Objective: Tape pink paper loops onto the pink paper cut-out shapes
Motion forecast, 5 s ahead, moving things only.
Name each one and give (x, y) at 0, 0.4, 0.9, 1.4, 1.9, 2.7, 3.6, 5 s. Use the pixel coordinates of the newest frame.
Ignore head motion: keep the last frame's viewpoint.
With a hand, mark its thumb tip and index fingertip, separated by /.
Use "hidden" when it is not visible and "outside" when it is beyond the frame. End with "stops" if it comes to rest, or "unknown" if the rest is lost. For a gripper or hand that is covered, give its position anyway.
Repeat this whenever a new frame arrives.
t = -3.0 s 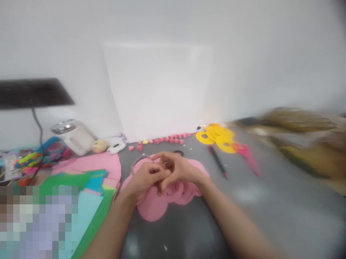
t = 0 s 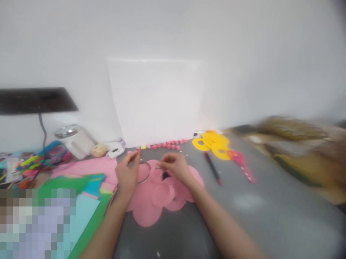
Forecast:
left hand: (140, 156)/(140, 152) (145, 150)/(147, 149) (150, 144)/(150, 147) (152, 145)/(152, 146) (143, 146)/(140, 148) (146, 146)/(147, 148) (156, 146)/(155, 149) (165, 144)/(165, 145)

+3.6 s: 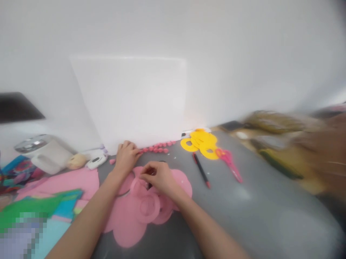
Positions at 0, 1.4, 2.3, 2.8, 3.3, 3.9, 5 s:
small pink paper rose: (112, 162) (112, 162) hidden hidden hidden hidden (117, 155)
left hand: (142, 153)/(141, 155) (152, 149)/(152, 150) (122, 154)/(125, 157) (125, 154)/(125, 159) unknown

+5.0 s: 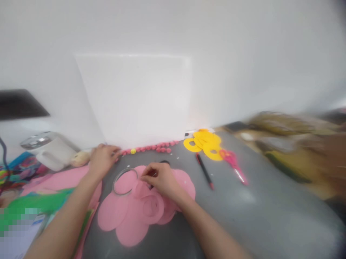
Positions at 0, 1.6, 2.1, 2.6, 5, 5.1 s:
left hand: (122, 152)/(121, 152) (117, 151)/(117, 158) (116, 151)/(118, 159) (116, 149)/(116, 156) (111, 159)/(111, 163) (112, 159)/(112, 162)
right hand: (143, 178)/(144, 180) (142, 179)/(144, 180) (142, 178)/(144, 180) (142, 181)/(143, 182) (143, 189)/(141, 188) (142, 189)/(141, 188)

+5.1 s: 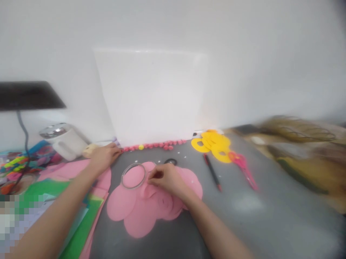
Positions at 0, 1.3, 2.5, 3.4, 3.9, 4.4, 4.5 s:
pink paper spiral strip: (151, 191) (153, 186) stops
left hand: (121, 152)/(120, 156) (152, 166)/(153, 173) (151, 168)/(152, 173) (150, 168)/(152, 173) (148, 168)/(150, 172) (148, 167)/(149, 173) (148, 168)/(149, 175)
right hand: (150, 183)/(149, 182) (156, 168)/(154, 164) (155, 168)/(156, 165) (156, 166)/(157, 164) (158, 166)/(160, 162) (159, 162)/(160, 158) (160, 162)/(162, 158)

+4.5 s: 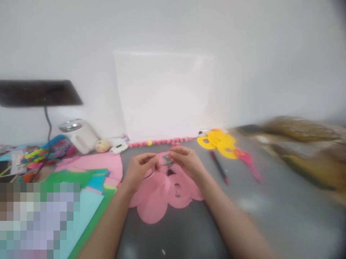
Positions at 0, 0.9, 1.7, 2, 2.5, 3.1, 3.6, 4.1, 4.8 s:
pink paper spiral strip: (163, 173) (162, 170) (163, 167) (163, 169) (165, 170) (166, 169) (165, 165) (167, 166) (162, 166)
left hand: (159, 157)/(161, 165) (157, 156)/(158, 150) (159, 157)/(161, 157) (160, 157)/(162, 157) (161, 157)/(165, 157) (162, 158)/(165, 158) (160, 157)/(162, 154) (162, 158)/(164, 155) (160, 157)/(161, 155)

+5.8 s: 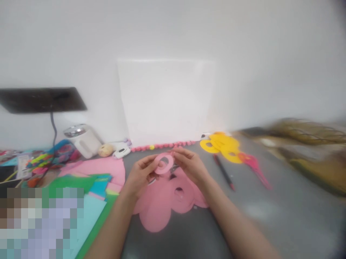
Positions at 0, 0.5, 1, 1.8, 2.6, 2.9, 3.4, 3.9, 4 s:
pink paper spiral strip: (164, 163) (169, 166) (170, 168) (169, 167) (169, 168) (170, 171) (168, 168) stops
left hand: (161, 160)/(163, 156) (166, 167)/(169, 159) (167, 166)/(170, 162) (164, 165)/(168, 163) (164, 165)/(168, 164) (167, 167)/(170, 164) (165, 166)/(168, 164) stops
right hand: (175, 154)/(173, 152) (173, 156)/(171, 155) (173, 157)/(172, 156) (171, 158)/(168, 156) (171, 159)/(169, 156) (170, 161)/(171, 161) (171, 160)/(169, 157) stops

